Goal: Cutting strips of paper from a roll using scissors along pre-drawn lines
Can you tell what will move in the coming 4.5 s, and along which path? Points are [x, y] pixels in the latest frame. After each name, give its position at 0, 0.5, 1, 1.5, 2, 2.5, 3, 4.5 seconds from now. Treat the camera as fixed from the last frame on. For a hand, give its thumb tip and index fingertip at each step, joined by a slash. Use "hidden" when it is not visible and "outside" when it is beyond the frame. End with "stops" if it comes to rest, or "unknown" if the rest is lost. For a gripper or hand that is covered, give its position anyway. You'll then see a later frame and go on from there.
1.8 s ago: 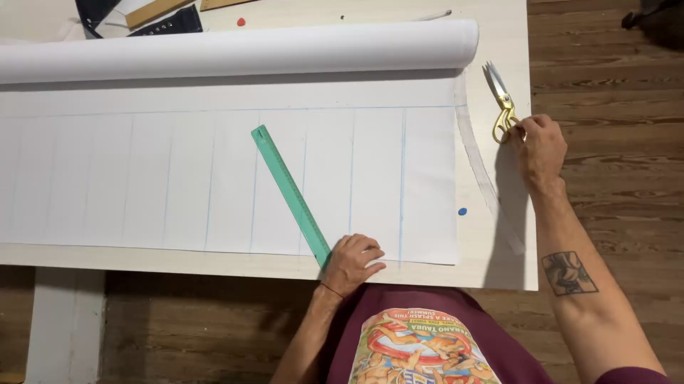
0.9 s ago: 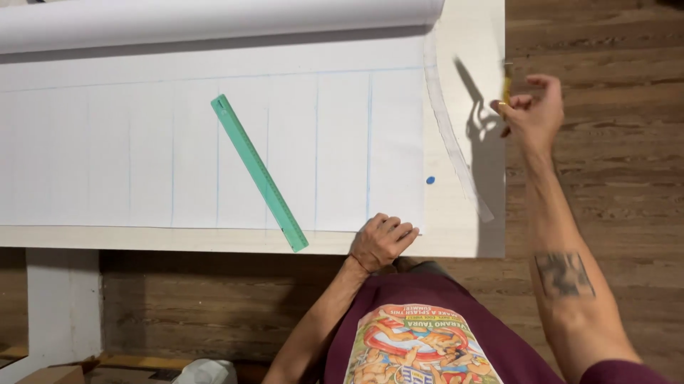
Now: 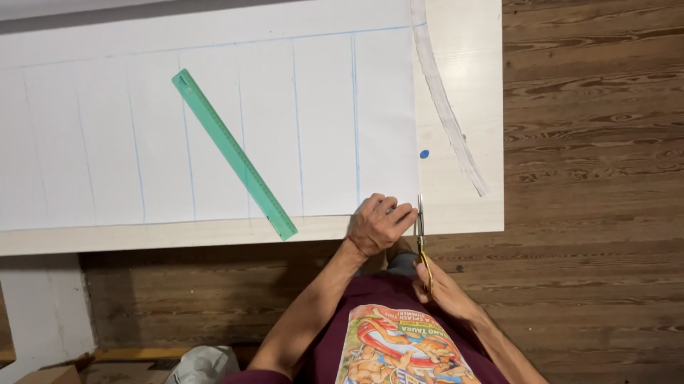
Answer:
gold-handled scissors: [421, 241] [421, 237] [421, 232] [421, 220] [422, 216] [421, 207] [421, 204] [418, 180]
right hand: [416, 266]/[413, 275] [415, 260]/[416, 274] [413, 254]/[414, 269] [417, 237]/[410, 253] [414, 233]/[415, 251] [417, 222]/[415, 243] [414, 219]/[411, 240] [411, 189]/[401, 216]

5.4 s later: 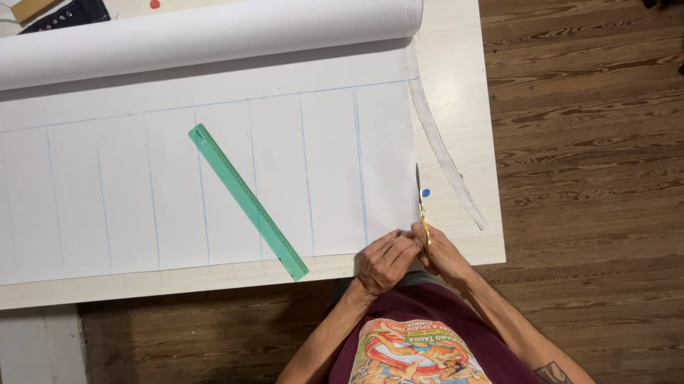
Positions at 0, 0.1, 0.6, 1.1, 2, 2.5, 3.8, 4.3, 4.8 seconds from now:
gold-handled scissors: [422, 210] [422, 209] [456, 201] [502, 212] [399, 297] [373, 285] stops
left hand: [418, 248]/[417, 248] [417, 249]/[417, 248] [424, 250]/[418, 251] [438, 231]/[438, 197] [358, 250]/[354, 256] [356, 250]/[359, 254] stops
right hand: [414, 221]/[407, 240] [412, 219]/[408, 238] [453, 209]/[446, 229] [498, 226]/[481, 236] [407, 321]/[408, 334] [366, 307]/[373, 323] [367, 303]/[375, 319] stops

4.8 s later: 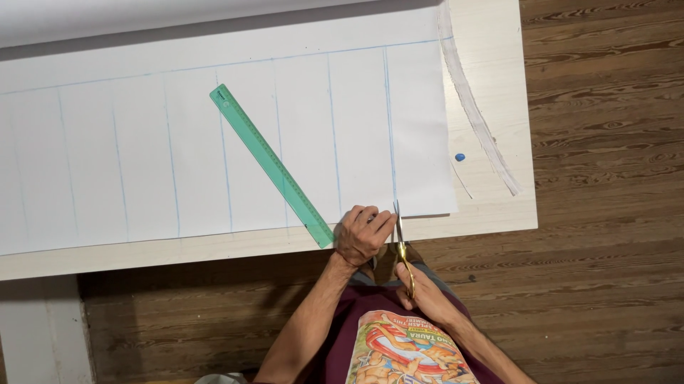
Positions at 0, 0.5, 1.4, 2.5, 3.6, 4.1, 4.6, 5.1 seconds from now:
gold-handled scissors: [401, 246] [401, 246] [401, 225] [398, 201] [395, 156] [394, 127] [390, 101] [387, 82]
left hand: [388, 213]/[393, 215] [388, 214]/[393, 216] [394, 221]/[393, 221] [376, 231]/[387, 220] [410, 248]/[390, 231] [410, 246]/[402, 213] stops
right hand: [396, 266]/[402, 284] [393, 267]/[400, 282] [396, 239]/[394, 258] [394, 209]/[385, 228] [388, 164]/[385, 187] [386, 133]/[385, 160] [384, 111]/[390, 138] [382, 91]/[388, 119]

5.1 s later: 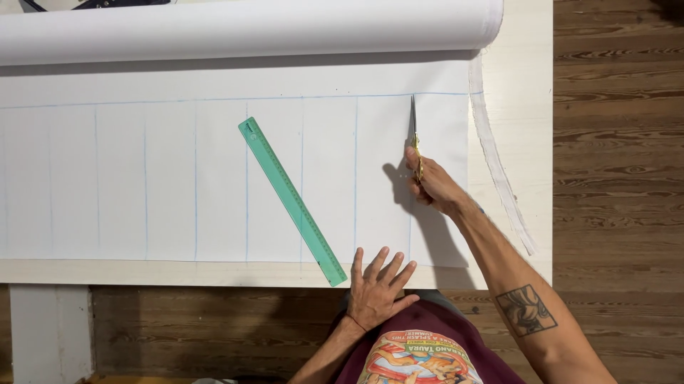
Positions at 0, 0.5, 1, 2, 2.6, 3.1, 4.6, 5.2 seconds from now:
gold-handled scissors: [415, 139] [414, 126] [420, 149] [611, 303] [630, 206] [535, 107] [515, 84] [505, 85]
narrow white edge strip: [495, 171] [495, 171] [495, 171] [495, 171] [495, 171] [522, 95] [568, 50] [568, 50]
left hand: [420, 299]/[415, 262] [420, 299]/[414, 262] [419, 295]/[415, 262] [448, 273]/[442, 272] [545, 239]/[533, 227] [611, 153]/[574, 142] [481, 94]/[477, 96] [479, 96]/[474, 95]
right hand: [408, 148]/[411, 173] [407, 134]/[413, 160] [423, 152]/[414, 183] [654, 325]/[605, 332] [667, 207]/[627, 240] [545, 103]/[576, 128] [533, 86]/[563, 90] [516, 87]/[542, 93]

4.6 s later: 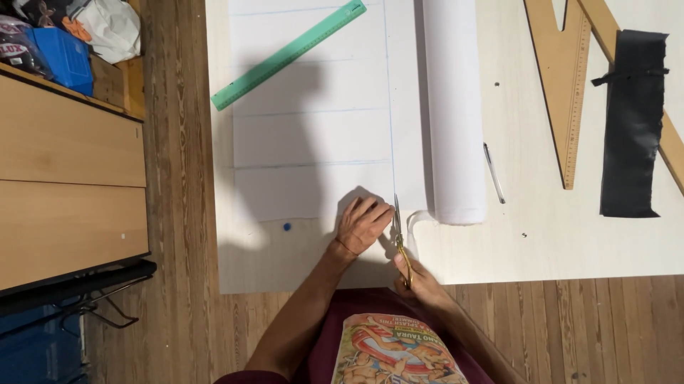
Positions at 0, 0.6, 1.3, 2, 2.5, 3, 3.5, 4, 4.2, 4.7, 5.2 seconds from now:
gold-handled scissors: [399, 239] [398, 231] [399, 209] [397, 187] [395, 177] [393, 164] [392, 146] [388, 126] [390, 119] [388, 97] [389, 82]
left hand: [391, 213]/[391, 212] [390, 213]/[391, 210] [389, 213]/[388, 213] [379, 224]/[388, 216] [388, 213]/[385, 216] [389, 210]/[383, 216] stops
right hand: [394, 251]/[394, 282] [394, 238]/[393, 267] [394, 210]/[390, 237] [392, 187]/[387, 213] [387, 177]/[386, 205] [385, 163]/[385, 190] [384, 144]/[385, 173] [379, 123]/[384, 153] [380, 115]/[385, 145] [379, 94]/[385, 124] [381, 82]/[389, 111]

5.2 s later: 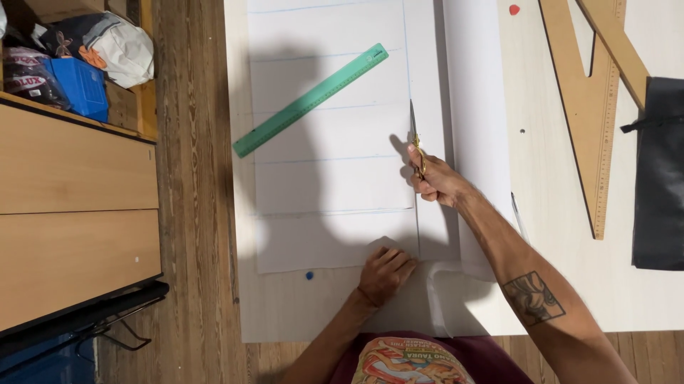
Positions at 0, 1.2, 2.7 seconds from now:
gold-handled scissors: [416, 140] [411, 82] [402, 19]
right hand: [408, 141]/[414, 167] [400, 81]/[417, 111] [393, 16]/[404, 47]

